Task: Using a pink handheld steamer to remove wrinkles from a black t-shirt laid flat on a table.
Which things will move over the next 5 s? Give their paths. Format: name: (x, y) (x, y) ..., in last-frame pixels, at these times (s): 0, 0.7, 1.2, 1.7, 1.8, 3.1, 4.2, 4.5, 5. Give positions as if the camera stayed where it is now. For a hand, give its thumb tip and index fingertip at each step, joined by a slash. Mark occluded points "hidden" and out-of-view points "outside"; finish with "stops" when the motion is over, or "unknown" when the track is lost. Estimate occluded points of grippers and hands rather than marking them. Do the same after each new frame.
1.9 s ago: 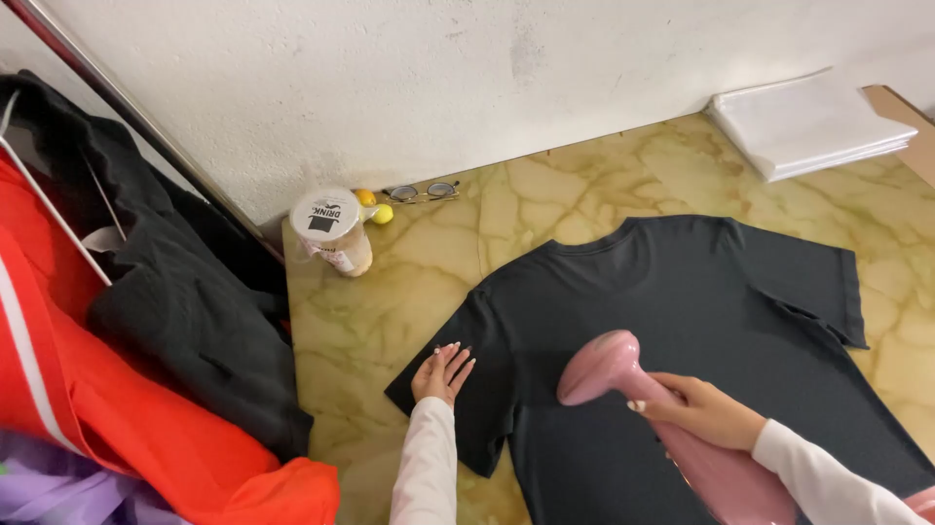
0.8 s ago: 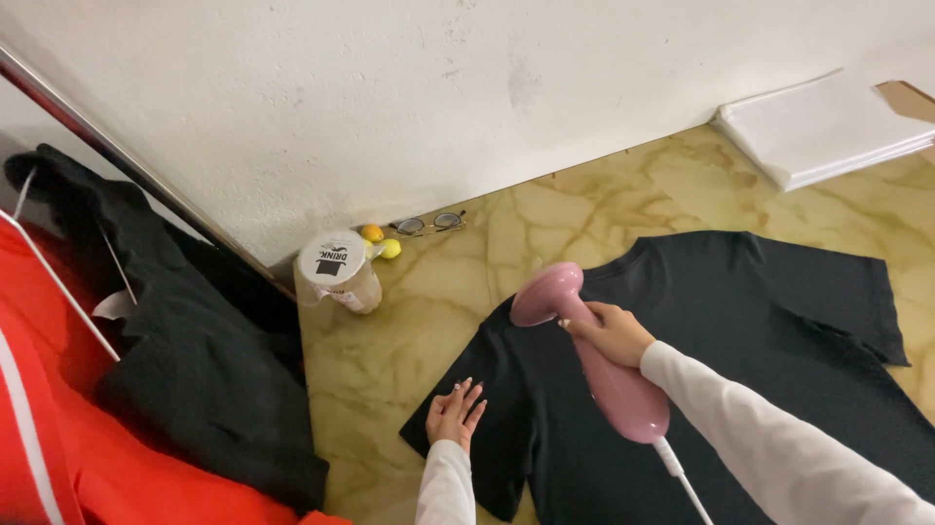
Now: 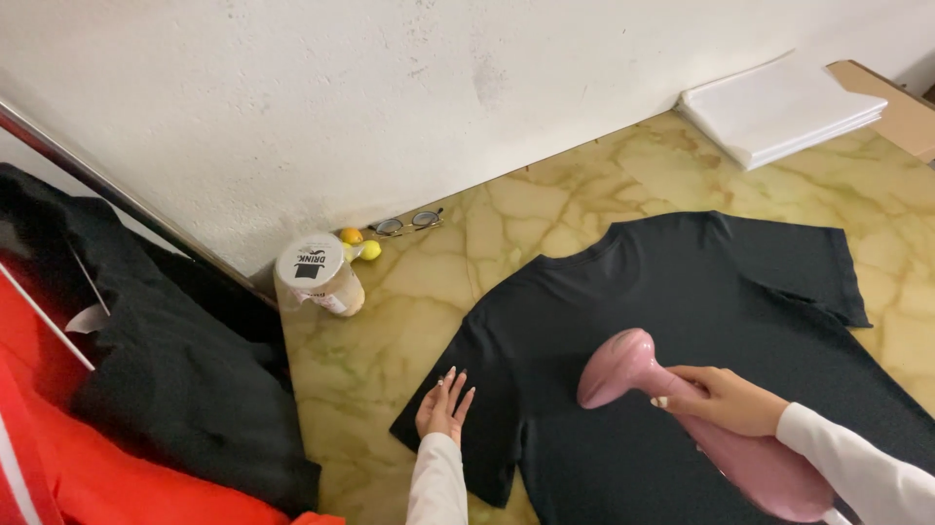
pink handheld steamer: (707, 430) (573, 336) (641, 406) (690, 457) (671, 441) (676, 446) (560, 327) (573, 344) (666, 433)
left hand: (444, 383)/(447, 382) (433, 384)/(448, 380) (448, 382)/(448, 390) (433, 381)/(450, 379) (432, 379)/(448, 378) (450, 382)/(443, 400) (448, 388)/(449, 396) (448, 386)/(443, 400) (424, 382)/(442, 409)
right hand: (658, 398)/(651, 394) (534, 301)/(544, 300) (594, 373)/(584, 363) (640, 419)/(624, 401) (623, 404)/(611, 389) (631, 407)/(617, 400) (530, 289)/(541, 292) (541, 301)/(546, 315) (616, 391)/(604, 387)

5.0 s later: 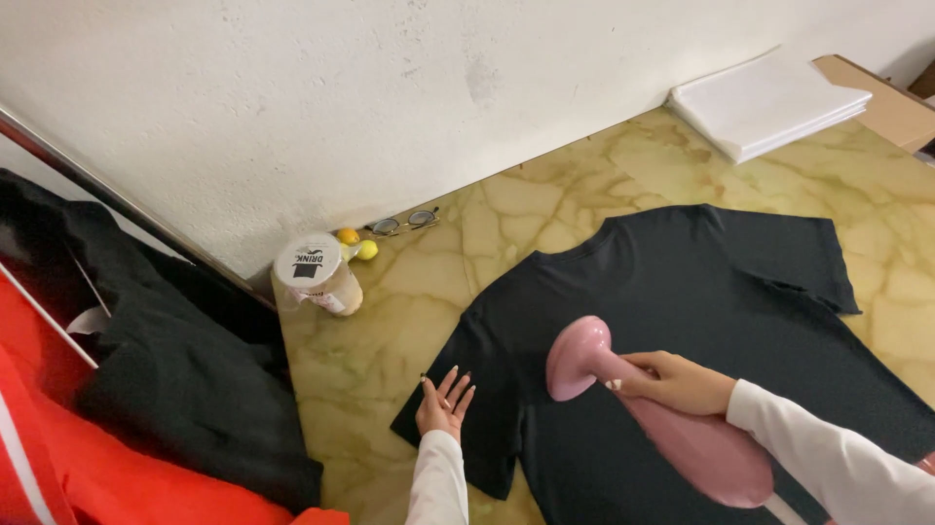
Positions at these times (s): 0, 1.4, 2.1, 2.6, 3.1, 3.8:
pink handheld steamer: (662, 419) (635, 412) (609, 379) (560, 310) (664, 420) (583, 338)
left hand: (423, 378)/(441, 404) (377, 373)/(378, 387) (465, 379)/(453, 353) (490, 388)/(467, 354) (477, 384)/(448, 358) (492, 399)/(466, 366)
right hand: (612, 379)/(601, 377) (591, 372)/(577, 362) (573, 339)/(567, 327) (524, 272)/(525, 275) (618, 382)/(606, 376) (550, 293)/(549, 297)

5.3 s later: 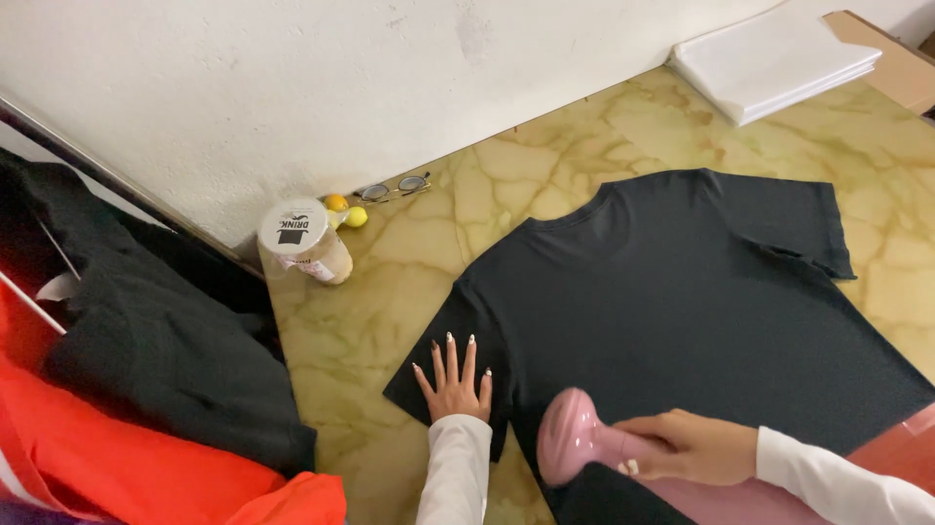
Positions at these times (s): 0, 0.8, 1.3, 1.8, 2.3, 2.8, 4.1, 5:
pink handheld steamer: (675, 478) (648, 485) outside outside outside outside outside outside
left hand: (487, 374)/(472, 340) (490, 401)/(480, 371) (529, 431)/(493, 382) (530, 429)/(514, 393) (521, 456)/(515, 420) (522, 465)/(519, 434) (515, 462)/(513, 433) (511, 462)/(513, 437)
right hand: (627, 466)/(607, 445) (603, 441)/(585, 426) outside/(623, 512) outside (635, 494)/(621, 448) outside outside outside

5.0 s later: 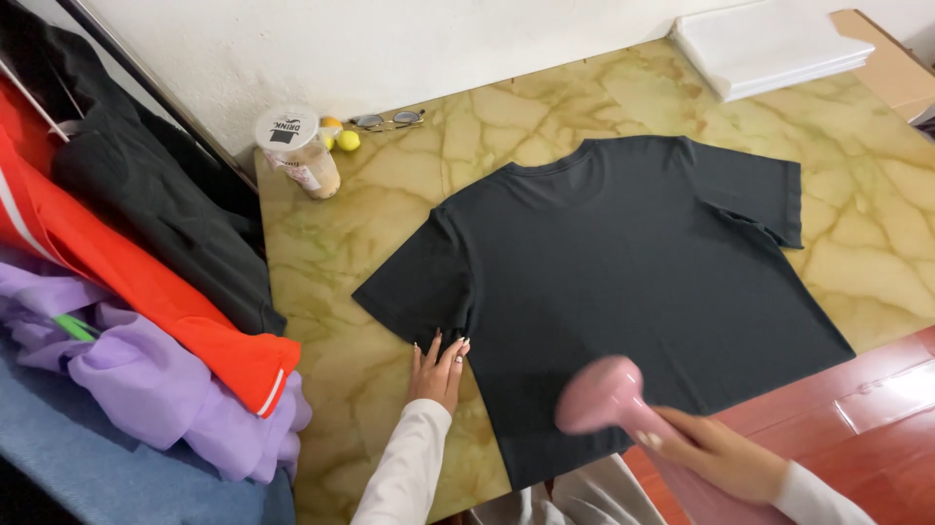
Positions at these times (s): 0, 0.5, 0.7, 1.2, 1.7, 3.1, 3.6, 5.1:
pink handheld steamer: (669, 458) (684, 455) (609, 417) (590, 448) (689, 471) (688, 439) (636, 402) (568, 264)
left hand: (457, 358)/(464, 341) (457, 357)/(465, 342) (457, 358)/(464, 341) (458, 360)/(463, 343) (455, 360)/(465, 345) (555, 401)/(553, 364) (476, 315)/(478, 287) (439, 284)/(429, 252)
right hand: (648, 436)/(630, 424) (665, 432)/(638, 419) (580, 376)/(570, 366) (567, 427)/(555, 401) (696, 483)/(669, 463) (682, 426)/(658, 414) (618, 377)/(599, 364) (542, 226)/(540, 226)

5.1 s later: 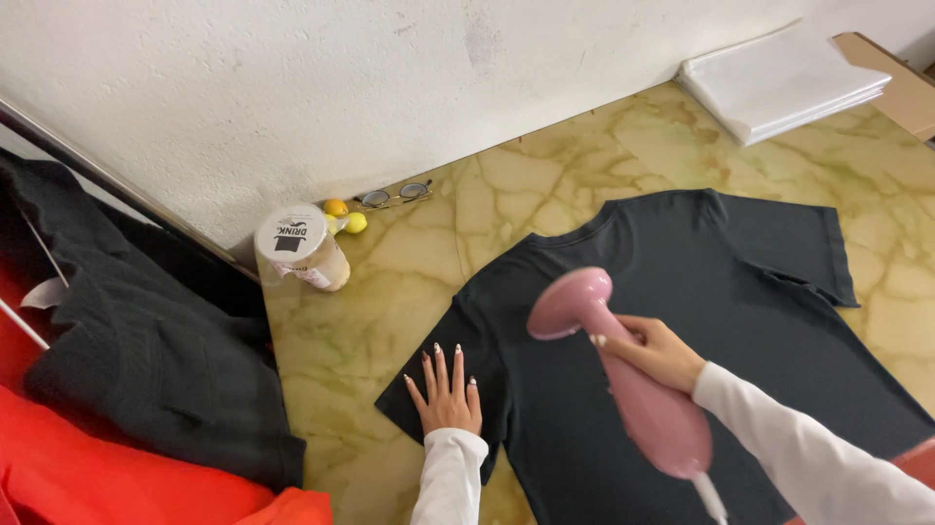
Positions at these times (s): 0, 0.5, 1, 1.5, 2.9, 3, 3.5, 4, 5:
pink handheld steamer: (631, 379) (606, 323) (602, 294) (658, 347) (669, 315) (657, 301) (659, 288) (687, 309) (698, 317)
right hand: (597, 338)/(588, 328) (578, 288)/(581, 293) (577, 259)/(585, 269) (633, 310)/(628, 309) (646, 277)/(644, 287) (637, 264)/(640, 280) (639, 249)/(636, 260) (662, 268)/(659, 283) (683, 278)/(680, 278)

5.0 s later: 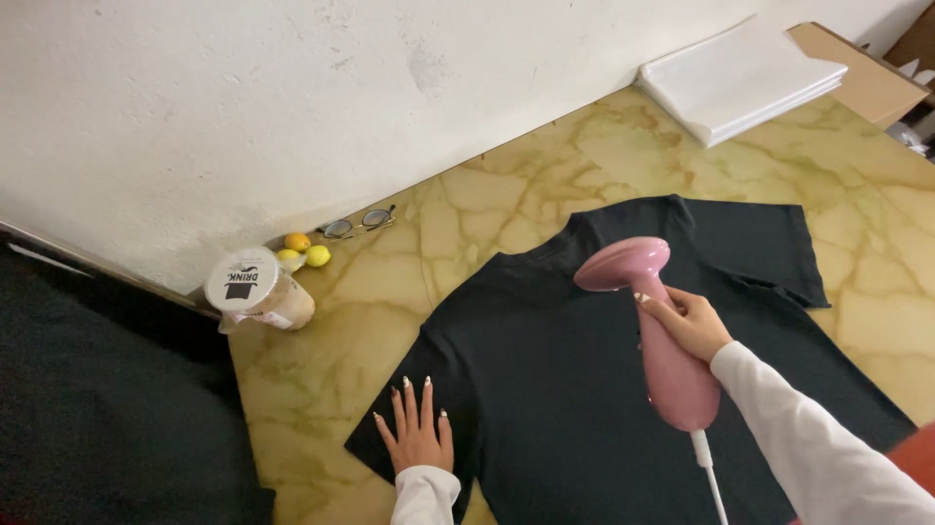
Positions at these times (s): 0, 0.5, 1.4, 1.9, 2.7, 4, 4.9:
pink handheld steamer: (662, 335) (633, 270) (694, 323) (659, 251) (722, 312) (745, 306) (746, 333)
right hand: (643, 297)/(643, 294) (623, 234)/(630, 247) (675, 278)/(672, 289) (650, 212)/(656, 227) (696, 274)/(694, 290) (717, 271)/(712, 274) (715, 296)/(710, 298)

